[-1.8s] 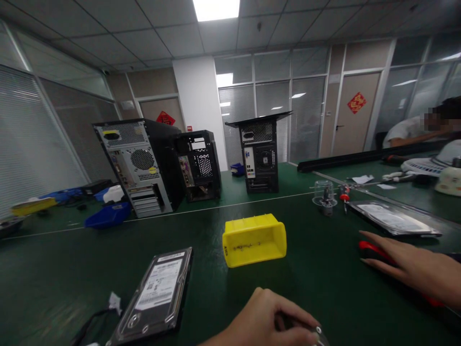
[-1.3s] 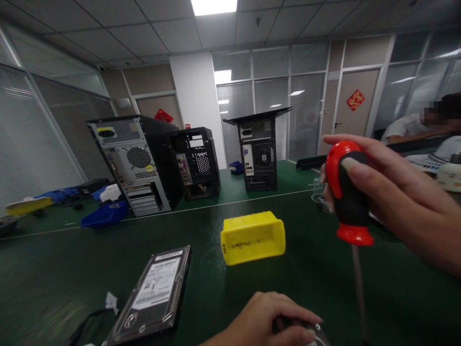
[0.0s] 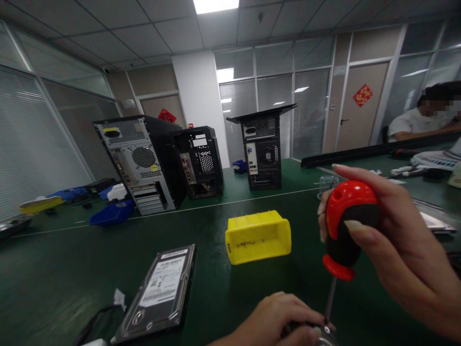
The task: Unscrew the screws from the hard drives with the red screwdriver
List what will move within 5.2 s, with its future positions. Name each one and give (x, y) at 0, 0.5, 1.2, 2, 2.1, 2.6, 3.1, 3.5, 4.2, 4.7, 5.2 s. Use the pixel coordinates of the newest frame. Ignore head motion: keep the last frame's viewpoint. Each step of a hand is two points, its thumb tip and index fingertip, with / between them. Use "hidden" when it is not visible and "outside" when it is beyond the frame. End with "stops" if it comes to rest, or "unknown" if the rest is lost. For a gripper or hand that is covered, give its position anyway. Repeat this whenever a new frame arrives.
red and black screwdriver: (341, 252) (344, 255) (345, 259) (346, 261) (345, 261) (345, 260) (342, 260) (338, 257) (346, 253) (352, 252) (355, 255)
left hand: (320, 341)/(333, 333) (322, 341)/(334, 332) (321, 342)/(334, 333) (323, 342)/(332, 327) (323, 341)/(333, 323) (319, 340)/(332, 328) (320, 340)/(333, 329) (320, 344)/(333, 328) (320, 344)/(331, 329) (326, 342)/(336, 330) (333, 345)/(338, 329)
right hand: (346, 225)/(338, 170) (346, 230)/(340, 173) (350, 241)/(345, 179) (347, 243)/(341, 181) (345, 242)/(339, 181) (342, 241)/(337, 186) (336, 236)/(326, 185) (341, 225)/(323, 182) (330, 215)/(321, 179) (351, 205)/(331, 193) (364, 205)/(331, 187)

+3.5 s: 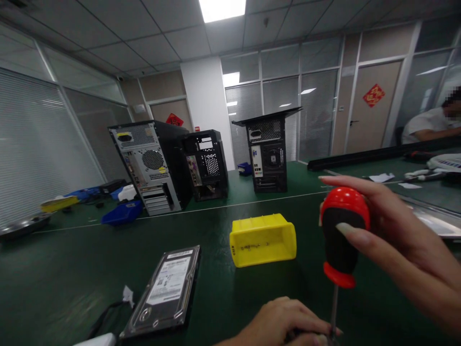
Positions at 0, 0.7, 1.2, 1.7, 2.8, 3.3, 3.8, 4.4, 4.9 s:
red and black screwdriver: (341, 259) (348, 256) (354, 255) (357, 258) (354, 258) (355, 254) (359, 259) (363, 264) (362, 260)
right hand: (343, 228)/(326, 185) (332, 218)/(324, 182) (353, 208)/(333, 196) (366, 208)/(333, 191) (366, 213)/(332, 187) (345, 217)/(340, 194) unknown

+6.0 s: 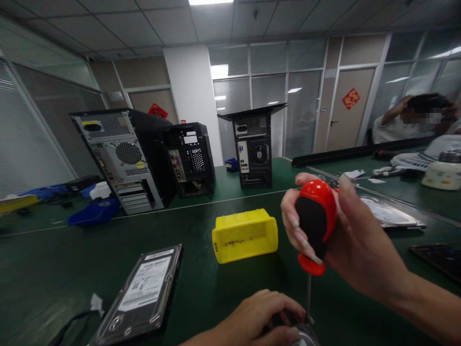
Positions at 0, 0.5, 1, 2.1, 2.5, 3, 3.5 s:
red and black screwdriver: (313, 247) (309, 247) (308, 246) (326, 250) (327, 249) (326, 252) (323, 254)
right hand: (324, 178)/(297, 195) (322, 179)/(293, 181) (325, 182)/(287, 189) (303, 205)/(317, 191) (308, 197)/(311, 179) (309, 197)/(306, 181) (312, 202)/(318, 216)

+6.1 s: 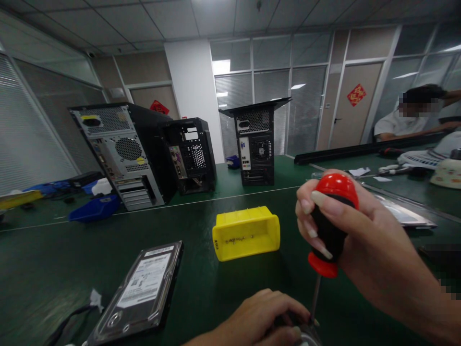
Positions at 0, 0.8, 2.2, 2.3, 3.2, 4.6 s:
right hand: (303, 193)/(306, 197) (311, 200)/(318, 201) (307, 194)/(314, 198) (306, 191)/(312, 196) (325, 188)/(317, 203) unknown

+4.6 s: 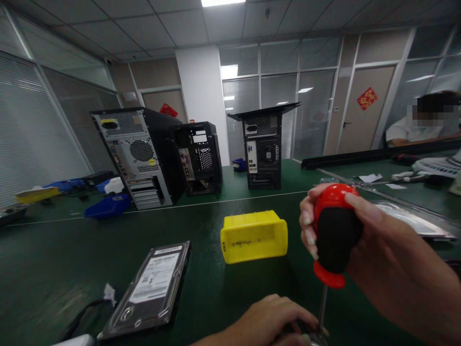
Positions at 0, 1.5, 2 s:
red and black screwdriver: hidden (341, 256) (349, 263)

